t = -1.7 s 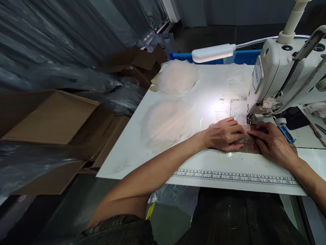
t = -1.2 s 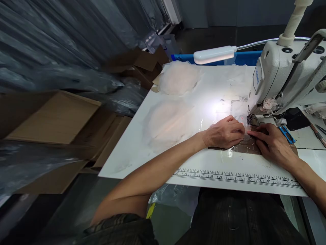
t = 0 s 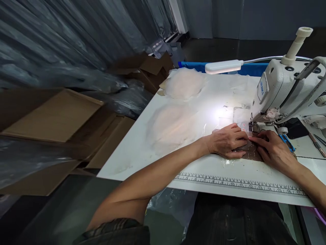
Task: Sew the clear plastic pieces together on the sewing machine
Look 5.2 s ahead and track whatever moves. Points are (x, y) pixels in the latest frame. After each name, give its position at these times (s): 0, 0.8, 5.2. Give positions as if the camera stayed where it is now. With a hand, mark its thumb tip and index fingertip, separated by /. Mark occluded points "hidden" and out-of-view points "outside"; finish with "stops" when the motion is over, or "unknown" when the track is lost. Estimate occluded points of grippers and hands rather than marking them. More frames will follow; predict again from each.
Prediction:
translucent plastic piece: (247, 138) (245, 134) (235, 105)
left hand: (245, 152)/(244, 145) (244, 150)/(247, 139) (230, 116)/(231, 116)
right hand: (259, 144)/(248, 139) (257, 141)/(249, 134) (262, 139)/(257, 133)

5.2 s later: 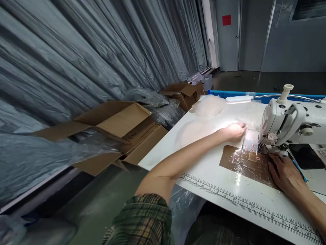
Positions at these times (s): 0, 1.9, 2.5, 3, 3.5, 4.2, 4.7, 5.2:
translucent plastic piece: hidden (197, 135) (209, 145) (261, 165) (264, 173) (248, 154) (252, 155) (252, 156)
left hand: (241, 136)/(242, 135) (194, 124)/(194, 127) (210, 140)/(213, 137) (255, 178)/(259, 157) (262, 176)/(261, 173) (247, 143)/(245, 135) (251, 163)/(254, 157) (256, 159)/(256, 156)

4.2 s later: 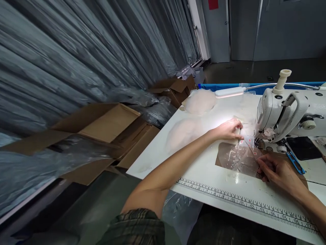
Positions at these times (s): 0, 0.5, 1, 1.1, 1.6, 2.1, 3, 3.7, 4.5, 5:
translucent plastic piece: (244, 150) (249, 151) (248, 152) (249, 153) (250, 155) (250, 153) stops
left hand: (243, 138)/(241, 130) (248, 160)/(251, 152) (253, 155)/(253, 152) (252, 156)/(251, 155) (249, 153)/(249, 155) (249, 156)/(247, 157) stops
right hand: (256, 160)/(257, 167) (258, 157)/(262, 163) (258, 158)/(257, 157) (257, 159)/(255, 157) (261, 156)/(253, 150) (260, 159)/(253, 152) (259, 157)/(251, 148) (259, 158)/(251, 149) (263, 160)/(254, 152) (264, 160)/(254, 151)

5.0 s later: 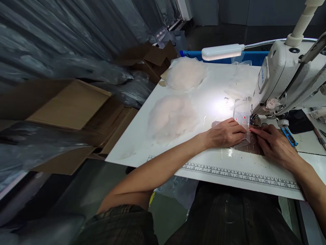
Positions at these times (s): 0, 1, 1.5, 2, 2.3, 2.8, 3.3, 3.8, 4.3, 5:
translucent plastic piece: (246, 130) (244, 129) (244, 127) (244, 125) (244, 124) (244, 122) (244, 121) (245, 121) (245, 121) (246, 130)
left hand: (243, 135)/(241, 137) (244, 131)/(244, 128) (245, 133)/(247, 127) (244, 135)/(247, 127) (245, 132)/(247, 125) (245, 131)/(247, 123) (244, 130)/(248, 123) (245, 131)/(248, 123) (246, 131)/(249, 123) (244, 136)/(245, 134)
right hand: (259, 137)/(249, 128) (258, 141)/(247, 137) (256, 142)/(248, 137) (257, 142)/(248, 136) (257, 140)/(248, 133) stops

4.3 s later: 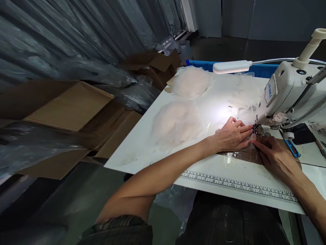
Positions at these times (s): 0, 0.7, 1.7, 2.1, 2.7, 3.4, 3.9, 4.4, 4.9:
translucent plastic piece: (249, 130) (250, 139) (250, 140) (250, 137) (248, 134) (248, 129) (247, 125) (246, 121) (243, 120)
left hand: (250, 140)/(252, 132) (249, 145)/(249, 143) (248, 148)/(248, 145) (250, 148)/(247, 147) (249, 147)/(249, 140) (250, 143)/(250, 132) (249, 145)/(250, 130) (249, 143)/(253, 128) (250, 143)/(248, 126)
right hand: (260, 148)/(252, 141) (263, 146)/(253, 140) (263, 147)/(254, 139) (262, 147)/(253, 140) (262, 146)/(253, 136) (260, 145)/(254, 136) (268, 131)/(268, 140) (271, 137)/(272, 143) (271, 138)/(271, 139)

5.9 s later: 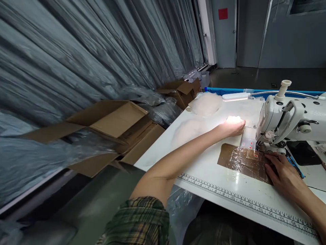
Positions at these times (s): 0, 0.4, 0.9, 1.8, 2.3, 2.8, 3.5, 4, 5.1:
translucent plastic piece: hidden hidden (197, 139) (239, 166) (252, 169) (260, 169) (261, 169) (255, 168) (239, 158)
left hand: (244, 129)/(243, 127) (224, 131)/(229, 127) (199, 141)/(198, 135) (232, 154)/(235, 154) (238, 152)/(241, 147) (259, 170)/(256, 170) (254, 160)/(240, 155) (252, 148)/(251, 139) (242, 160)/(244, 161)
right hand: (266, 162)/(262, 155) (267, 163)/(263, 157) (266, 166)/(260, 157) (257, 173)/(253, 163) (268, 169)/(269, 170) (269, 166)/(263, 160) (269, 158)/(267, 164) (268, 160)/(262, 156) (266, 176)/(259, 175)

